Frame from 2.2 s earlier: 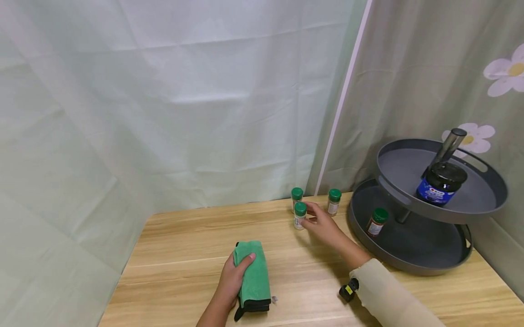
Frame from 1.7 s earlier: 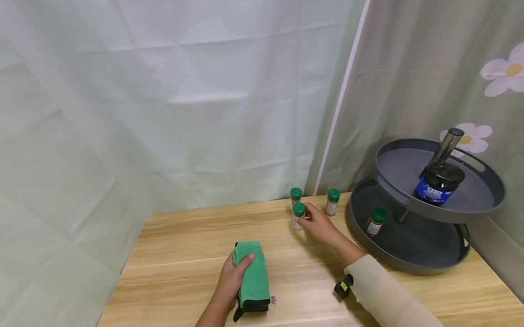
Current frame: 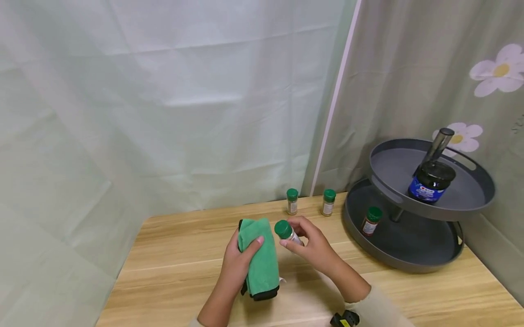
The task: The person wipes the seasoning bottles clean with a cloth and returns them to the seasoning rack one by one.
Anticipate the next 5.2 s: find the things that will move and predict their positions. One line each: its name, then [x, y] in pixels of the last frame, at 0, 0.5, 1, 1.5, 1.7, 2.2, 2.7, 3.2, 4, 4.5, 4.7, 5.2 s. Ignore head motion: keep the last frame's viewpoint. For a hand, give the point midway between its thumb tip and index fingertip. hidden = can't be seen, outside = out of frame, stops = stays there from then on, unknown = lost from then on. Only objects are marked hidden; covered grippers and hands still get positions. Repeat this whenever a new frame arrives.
left hand: [251, 232] [257, 231] [262, 237] [262, 239] [261, 238] [258, 236] [257, 235] [259, 235] [262, 239] [258, 235] [256, 235] [254, 233]
right hand: [273, 234] [275, 236] [275, 236] [273, 242] [271, 245] [270, 247] [272, 242] [274, 237] [272, 244] [270, 247] [269, 246] [271, 241]

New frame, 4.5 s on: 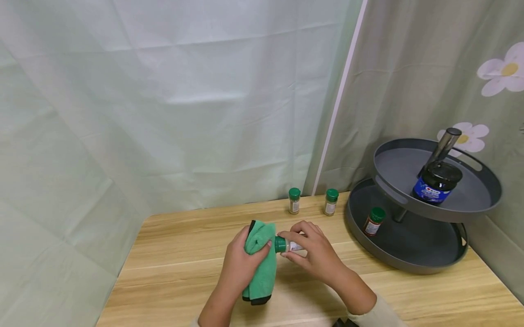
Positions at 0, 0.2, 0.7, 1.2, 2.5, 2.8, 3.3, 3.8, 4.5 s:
green cloth with black trim: [261, 261] [260, 260] [262, 262] [265, 262] [285, 275] [286, 278] [281, 271] [272, 262] [284, 276]
green-capped bottle of pale seasoning: [290, 244] [289, 245] [289, 241] [287, 246] [305, 238] [308, 235] [300, 242] [290, 247] [306, 235]
left hand: [260, 235] [258, 235] [256, 233] [260, 235] [286, 253] [287, 258] [278, 243] [266, 236] [284, 252]
right hand: [272, 247] [271, 246] [273, 241] [274, 240] [295, 224] [303, 221] [293, 229] [278, 235] [299, 224]

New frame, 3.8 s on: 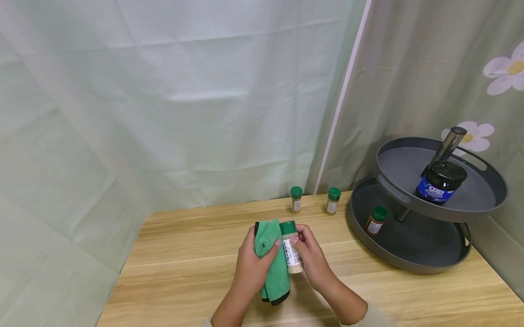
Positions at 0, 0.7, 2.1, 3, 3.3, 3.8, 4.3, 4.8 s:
green cloth with black trim: [273, 261] [286, 275] [282, 271] [282, 270] [275, 264] [283, 272] [286, 276] [277, 266]
green-capped bottle of pale seasoning: [292, 246] [308, 234] [301, 238] [298, 239] [293, 243] [302, 238] [308, 234] [295, 241]
left hand: [268, 234] [286, 251] [281, 244] [277, 242] [271, 238] [281, 245] [287, 251] [272, 237]
right hand: [280, 234] [301, 223] [296, 225] [289, 227] [282, 233] [293, 227] [303, 223] [284, 231]

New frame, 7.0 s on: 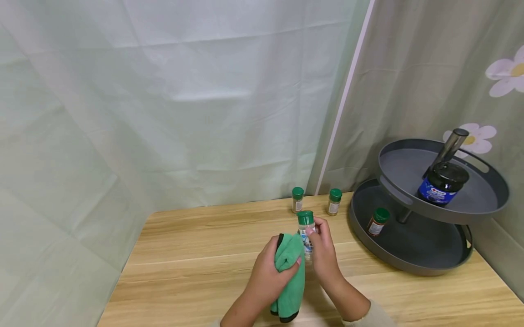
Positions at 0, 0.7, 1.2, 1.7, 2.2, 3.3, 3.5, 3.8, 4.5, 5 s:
green cloth with black trim: [290, 276] [283, 268] [280, 265] [285, 269] [284, 266] [284, 272] [284, 272] [283, 271] [277, 265] [278, 266]
green-capped bottle of pale seasoning: [307, 234] [297, 237] [296, 239] [302, 228] [308, 224] [308, 228] [309, 226] [309, 226] [307, 229] [305, 231]
left hand: [289, 249] [277, 240] [274, 237] [279, 241] [274, 237] [275, 240] [277, 241] [276, 240] [267, 235] [267, 235]
right hand: [299, 224] [289, 228] [283, 230] [290, 224] [299, 218] [296, 221] [298, 220] [298, 220] [296, 222] [294, 225]

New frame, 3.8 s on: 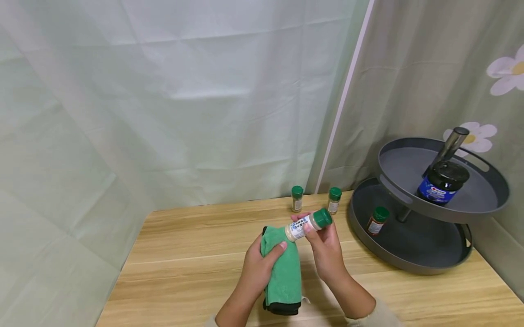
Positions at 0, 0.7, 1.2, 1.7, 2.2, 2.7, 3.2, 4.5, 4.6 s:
green cloth with black trim: [282, 271] [276, 265] [277, 265] [280, 269] [281, 271] [275, 266] [273, 262] stops
green-capped bottle of pale seasoning: [308, 225] [306, 228] [305, 231] [305, 231] [308, 227] [308, 227] [304, 231] [322, 215] [328, 213]
left hand: [275, 240] [266, 234] [266, 235] [272, 238] [275, 239] [267, 235] [261, 231] stops
right hand: [297, 219] [295, 221] [294, 225] [294, 226] [297, 222] [297, 221] [292, 226] [312, 211] [318, 209]

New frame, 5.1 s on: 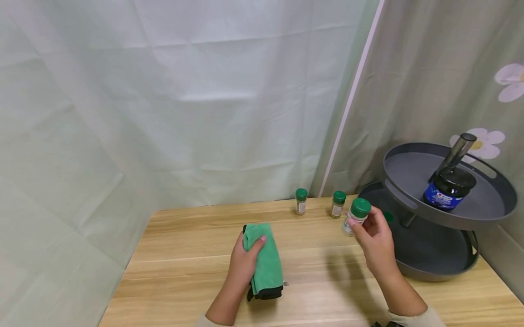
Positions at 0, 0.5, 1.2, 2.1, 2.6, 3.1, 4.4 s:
green cloth with black trim: [264, 262] [257, 265] [252, 268] stops
green-capped bottle of pale seasoning: [356, 217] [379, 223] [402, 232] [406, 237] [403, 241] [400, 240] [382, 227]
green-capped bottle of red seasoning: [386, 219] [386, 219] [386, 219] [386, 219] [386, 219] [380, 224] [372, 208]
left hand: [253, 232] [244, 237] [240, 243] stops
right hand: [345, 214] [369, 220] [393, 230] [400, 236] [398, 239] [395, 238] [375, 224]

